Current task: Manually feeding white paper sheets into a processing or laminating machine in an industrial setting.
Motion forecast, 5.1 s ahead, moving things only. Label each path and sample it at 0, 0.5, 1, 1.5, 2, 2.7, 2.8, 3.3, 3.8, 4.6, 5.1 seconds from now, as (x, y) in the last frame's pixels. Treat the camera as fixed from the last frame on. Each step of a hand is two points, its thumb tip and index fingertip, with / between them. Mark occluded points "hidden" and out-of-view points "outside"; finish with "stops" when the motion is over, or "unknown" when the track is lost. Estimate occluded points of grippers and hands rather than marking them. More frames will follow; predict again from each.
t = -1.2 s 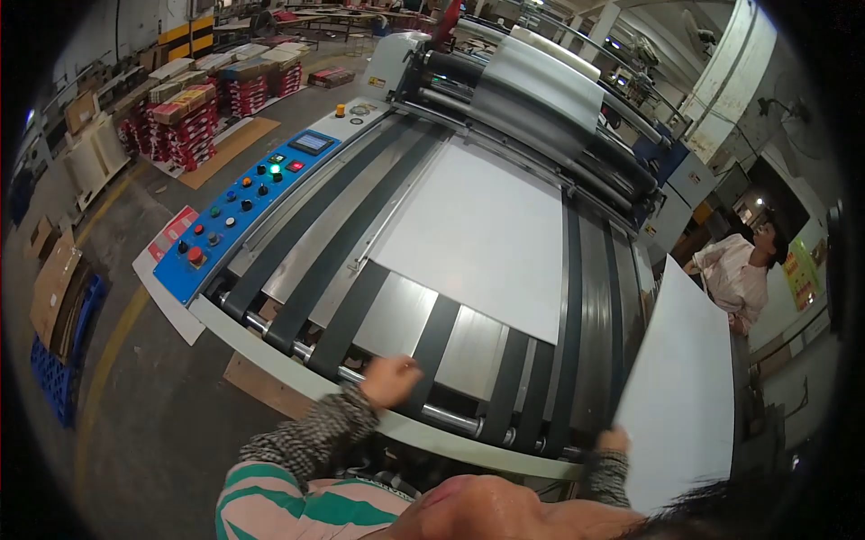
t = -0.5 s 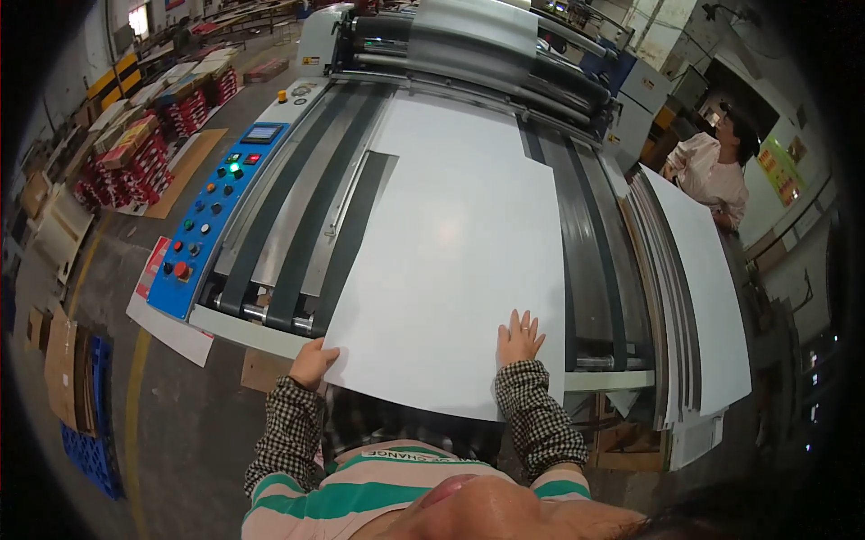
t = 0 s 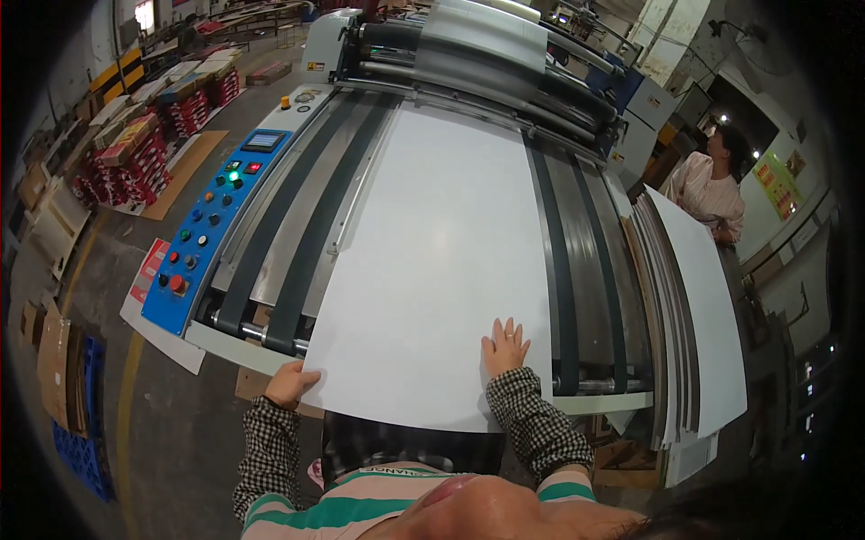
large white paper sheet: (439, 256) (480, 187) (486, 171) (486, 171) (486, 171) hidden hidden hidden hidden hidden hidden
large white paper sheet: (703, 304) (703, 304) (693, 308) (541, 314) (443, 286) (531, 195) (531, 195) (531, 195) (531, 195) hidden hidden
large white paper sheet: hidden hidden hidden (708, 304) (708, 304) (708, 304) (708, 304) (639, 336) (468, 324) (449, 235) (463, 198)
large white paper sheet: hidden hidden hidden hidden hidden hidden hidden (714, 309) (714, 309) (714, 309) (698, 300)
left hand: (318, 374)/(322, 368) (303, 293)/(294, 293) (357, 312)/(353, 310) (388, 368)/(389, 359) (319, 397)/(323, 386) (282, 301)/(274, 298) (281, 302)/(273, 300) (480, 385)/(475, 378) (330, 390)/(333, 381) (324, 311)/(316, 296) (415, 272)/(393, 250)
right hand: (486, 339)/(500, 322) (511, 281)/(512, 274) (652, 369)/(654, 374) (472, 343)/(468, 344) (485, 356)/(498, 337) (594, 293)/(597, 291) (673, 333)/(684, 330) (535, 345)/(539, 339) (503, 362)/(518, 348) (484, 288)/(498, 272) (689, 370)/(710, 363)

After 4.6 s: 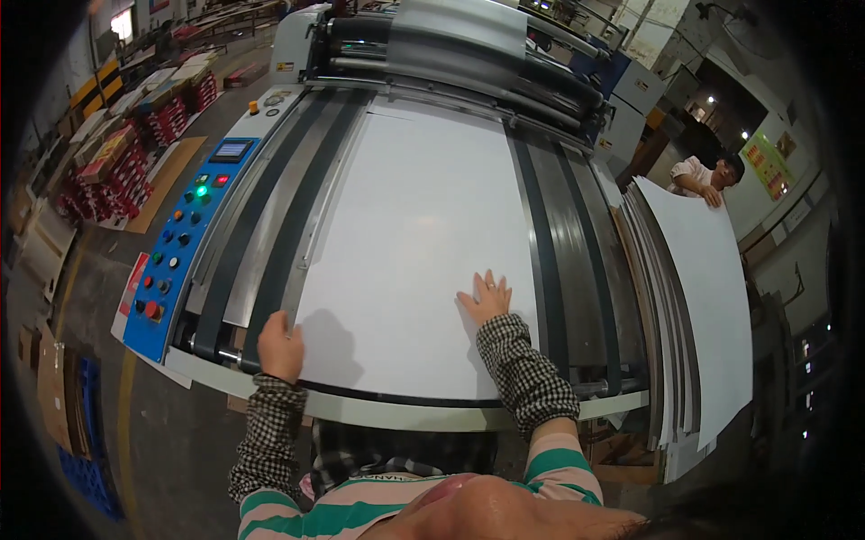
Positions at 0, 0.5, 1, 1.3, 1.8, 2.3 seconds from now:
large white paper sheet: (419, 243) (431, 204) (445, 178) (445, 178) hidden hidden
large white paper sheet: (707, 297) (694, 296) (602, 349) (467, 355) (406, 297) (425, 238)
left hand: (296, 329)/(287, 313) (390, 280)/(366, 257) (473, 398)/(465, 377) (330, 389)/(334, 378) (298, 397)/(303, 390) (350, 317)/(343, 306)
right hand: (464, 292)/(480, 273) (685, 366)/(706, 359) (496, 340)/(499, 334) (480, 353)/(483, 348) (466, 353)/(480, 329) (483, 276)/(491, 262)

